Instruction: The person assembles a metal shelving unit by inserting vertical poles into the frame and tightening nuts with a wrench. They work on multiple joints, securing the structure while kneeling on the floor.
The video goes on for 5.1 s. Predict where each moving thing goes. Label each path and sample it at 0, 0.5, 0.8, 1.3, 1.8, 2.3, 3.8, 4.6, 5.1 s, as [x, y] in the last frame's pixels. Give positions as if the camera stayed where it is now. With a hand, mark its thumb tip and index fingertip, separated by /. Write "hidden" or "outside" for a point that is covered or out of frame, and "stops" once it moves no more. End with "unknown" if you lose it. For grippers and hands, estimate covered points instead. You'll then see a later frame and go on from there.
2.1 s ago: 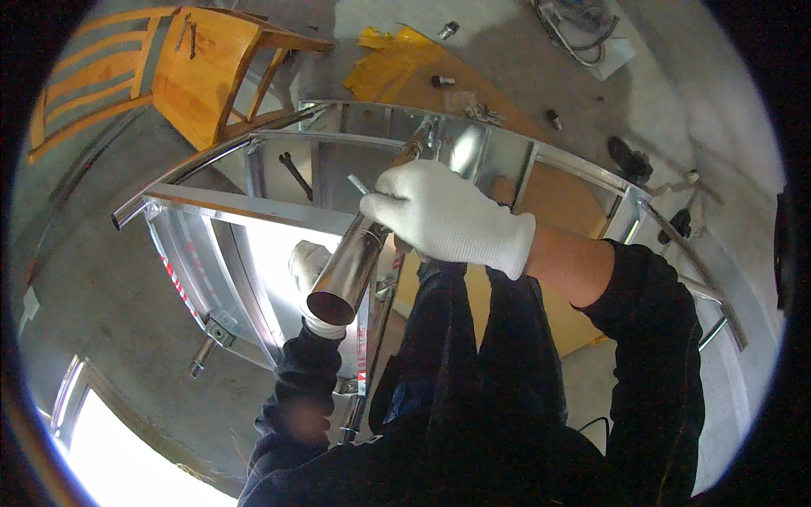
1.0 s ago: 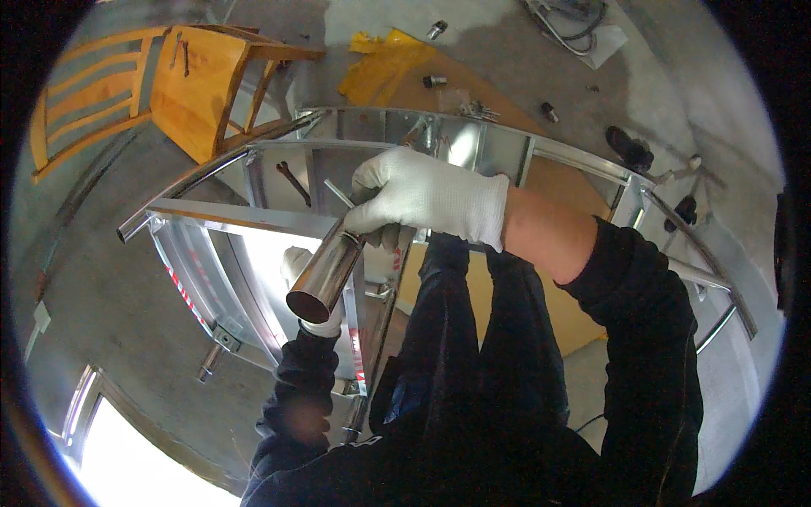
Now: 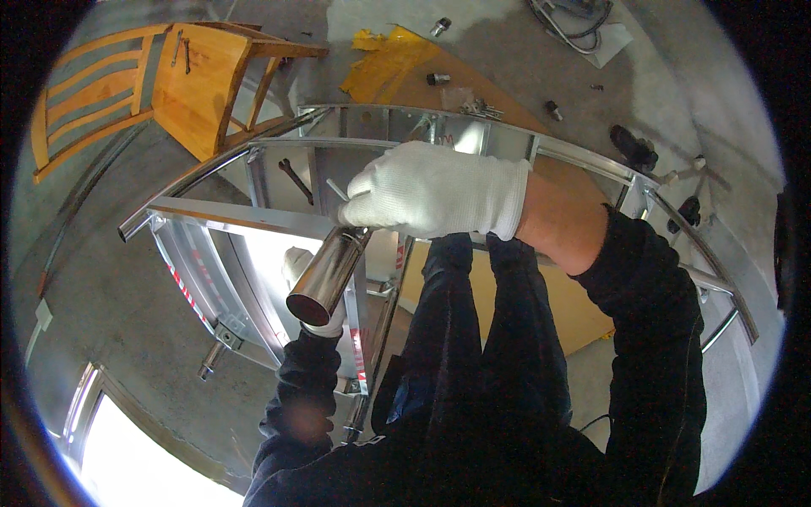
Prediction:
silver hex key: [338, 191] [361, 196] [374, 199] [396, 204] [388, 209] [375, 225] [384, 264] [381, 261] [336, 196]
left hand: [338, 269]/[316, 252] [337, 268]/[325, 257] [337, 267]/[327, 252] [316, 257]/[315, 248] [339, 266]/[322, 247] [334, 265]/[320, 253] [341, 271]/[326, 268] [327, 268]/[321, 246] [334, 275]/[322, 255]
right hand: [371, 224]/[369, 221] [362, 223]/[357, 217] [368, 224]/[358, 213] [357, 230]/[365, 239] [393, 212]/[392, 221] [380, 234]/[370, 220] [360, 228]/[366, 235] [384, 258]/[375, 234] [342, 221]/[363, 222]

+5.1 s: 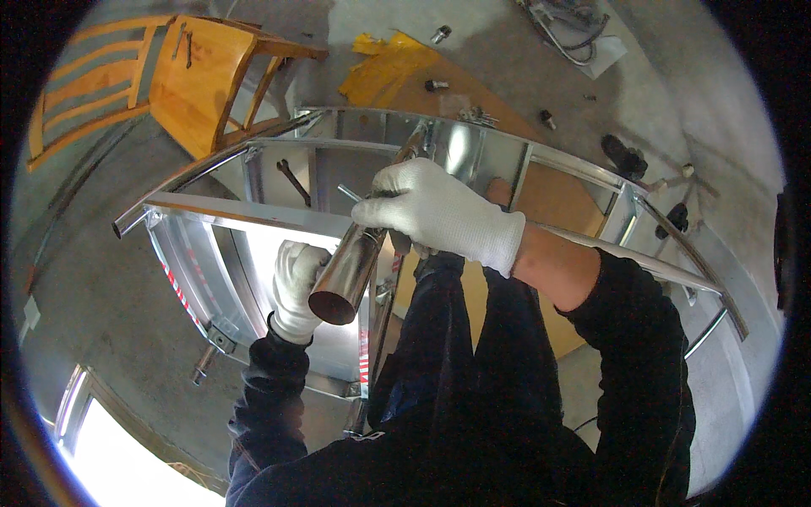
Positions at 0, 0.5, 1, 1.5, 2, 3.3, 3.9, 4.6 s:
silver hex key: [351, 194] [356, 205] [416, 199] [407, 220] [379, 228] [397, 252] [365, 258] hidden
left hand: [337, 277]/[324, 256] [340, 277]/[327, 266] [335, 276]/[322, 268] [311, 277]/[314, 251] [328, 278]/[320, 254] [312, 265]/[322, 247] [301, 277]/[324, 245] [327, 277]/[322, 269]
right hand: [358, 219]/[377, 221] [363, 225]/[338, 192] [428, 204]/[399, 192] [403, 228]/[397, 215] [387, 237]/[388, 226] [399, 237]/[378, 222] [385, 266]/[391, 247] [450, 308]/[459, 293]

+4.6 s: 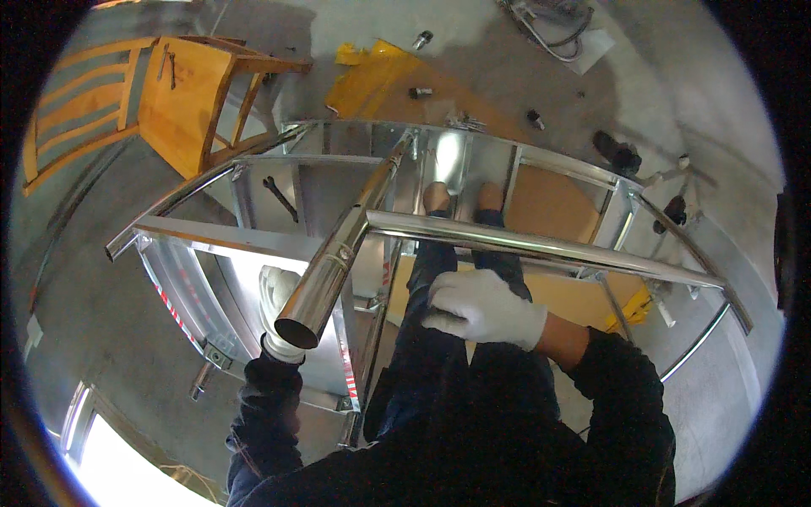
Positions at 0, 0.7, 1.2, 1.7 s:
left hand: [313, 295]/[308, 287] [329, 299]/[321, 290] [328, 301]/[325, 288] [327, 296]/[322, 280]
right hand: [433, 323]/[442, 308] [478, 260]/[503, 238] [497, 251]/[507, 237] [491, 250]/[502, 237]

